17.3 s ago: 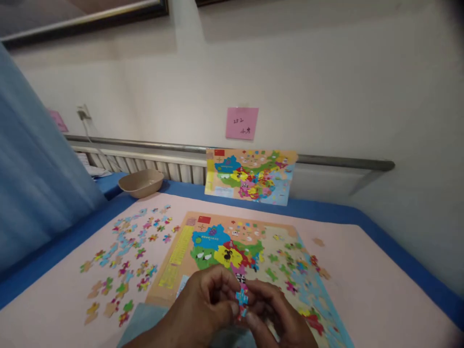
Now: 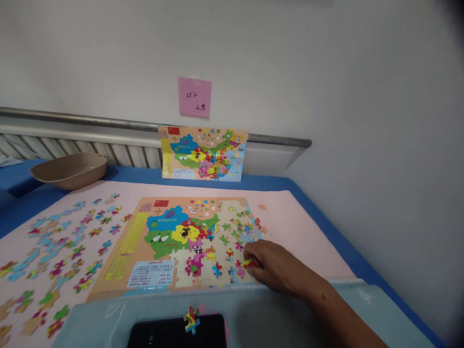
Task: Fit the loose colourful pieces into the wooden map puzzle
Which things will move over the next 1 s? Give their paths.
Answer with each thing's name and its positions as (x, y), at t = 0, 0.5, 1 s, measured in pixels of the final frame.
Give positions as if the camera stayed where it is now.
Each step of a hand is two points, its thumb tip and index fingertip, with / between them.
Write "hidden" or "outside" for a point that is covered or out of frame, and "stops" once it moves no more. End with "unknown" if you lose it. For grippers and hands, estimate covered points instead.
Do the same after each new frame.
right hand: (255, 267)/(252, 265) (250, 262)/(250, 261) (219, 278)/(220, 284)

